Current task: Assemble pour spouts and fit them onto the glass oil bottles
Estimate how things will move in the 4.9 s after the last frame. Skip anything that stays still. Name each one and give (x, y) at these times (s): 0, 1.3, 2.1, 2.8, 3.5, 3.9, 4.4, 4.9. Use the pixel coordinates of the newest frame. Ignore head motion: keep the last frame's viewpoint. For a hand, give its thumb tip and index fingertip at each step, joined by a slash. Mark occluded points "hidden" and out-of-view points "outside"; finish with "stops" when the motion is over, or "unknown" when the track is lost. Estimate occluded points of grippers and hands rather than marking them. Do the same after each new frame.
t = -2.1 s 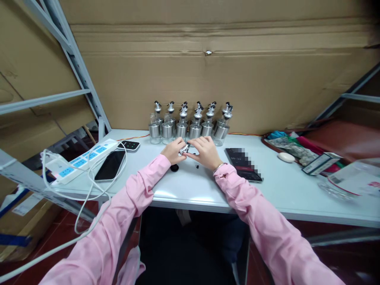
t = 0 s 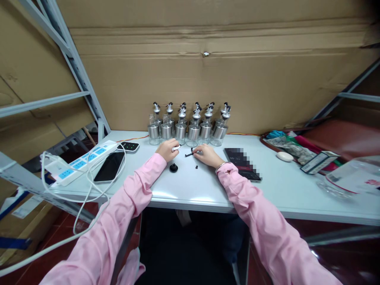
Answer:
black plastic spout lever: (192, 150) (185, 151) (186, 152) (186, 154) (186, 155) (189, 156) (188, 152) (187, 153)

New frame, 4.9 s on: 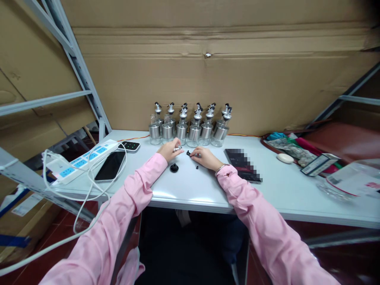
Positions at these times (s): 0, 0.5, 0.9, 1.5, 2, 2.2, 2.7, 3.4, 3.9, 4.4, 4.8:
silver metal pour spout: (177, 149) (177, 150) (183, 151) (186, 151) (187, 149) (186, 149) (185, 152) (186, 152) (184, 151) stops
left hand: (182, 152)/(181, 146) (181, 152)/(181, 151) (187, 153)/(189, 152) (192, 153)/(190, 150) (190, 151)/(192, 149) (189, 151)/(191, 149) (189, 153)/(189, 152) (191, 154)/(190, 152) (188, 152)/(188, 152) stops
right hand: (192, 157)/(189, 157) (191, 155)/(188, 154) (188, 150)/(187, 154) (191, 146)/(193, 155) (192, 145)/(194, 154) (191, 145)/(193, 154) (192, 154)/(188, 155) (193, 154)/(189, 155) (189, 151)/(188, 153) (195, 156)/(193, 159) (198, 164)/(194, 165)

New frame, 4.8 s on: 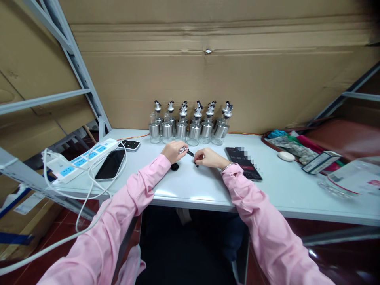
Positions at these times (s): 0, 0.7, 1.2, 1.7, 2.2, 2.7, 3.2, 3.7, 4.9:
left hand: (188, 150)/(187, 149) (188, 150)/(186, 150) (188, 150)/(186, 150) (188, 149)/(186, 150) (183, 149)/(185, 140) (186, 150)/(190, 141) (193, 153)/(190, 146) (192, 153)/(192, 144) (192, 150)/(189, 141)
right hand: (198, 162)/(194, 164) (193, 166)/(196, 165) (193, 165)/(195, 164) (193, 165)/(193, 162) (192, 155)/(197, 159) (192, 144)/(186, 148) (189, 152)/(191, 148) (190, 151)/(195, 148) (196, 148)/(188, 145)

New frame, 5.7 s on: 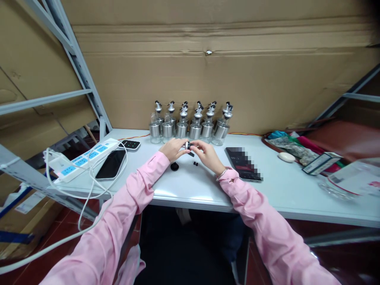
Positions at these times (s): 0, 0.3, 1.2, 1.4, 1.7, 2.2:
silver metal pour spout: (185, 146) (184, 145) (184, 146) (183, 146) (183, 146) (178, 140)
left hand: (191, 151)/(188, 143) (190, 150)/(188, 145) (189, 151)/(187, 147) (189, 151)/(187, 146) (188, 149)/(186, 146) (179, 144)/(180, 139)

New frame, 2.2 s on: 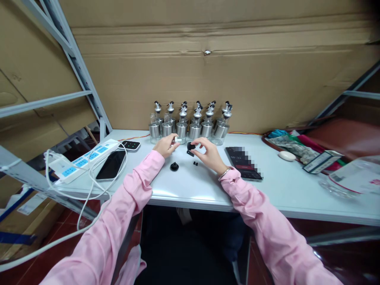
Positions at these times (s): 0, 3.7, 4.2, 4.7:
round black stopper: (190, 146) (181, 166) stops
glass oil bottle with steel sleeve: (182, 130) (182, 130) (191, 133) (188, 123)
silver pour spout with black lever and stopper: (183, 112) (182, 111) (206, 98) (199, 97)
right hand: (192, 150)/(191, 146) (180, 117)/(182, 112) (201, 100)/(201, 96) (189, 95)/(190, 105)

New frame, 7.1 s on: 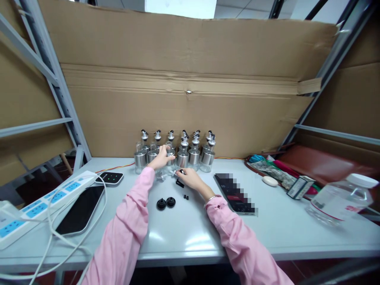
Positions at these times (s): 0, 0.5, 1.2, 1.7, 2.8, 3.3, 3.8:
silver pour spout with black lever and stopper: (180, 172) (178, 175) (186, 169) (187, 170) (211, 161) stops
left hand: (173, 157)/(170, 149) (168, 155)/(166, 144) (165, 179)/(166, 176) (159, 171)/(159, 171) (155, 168)/(158, 169) (152, 169)/(155, 170) (153, 169)/(155, 171)
right hand: (177, 172)/(177, 178) (174, 176)/(170, 177) (182, 168)/(181, 174) (183, 169)/(181, 169) (207, 160)/(202, 161) (205, 160)/(200, 162) (206, 159)/(203, 160)

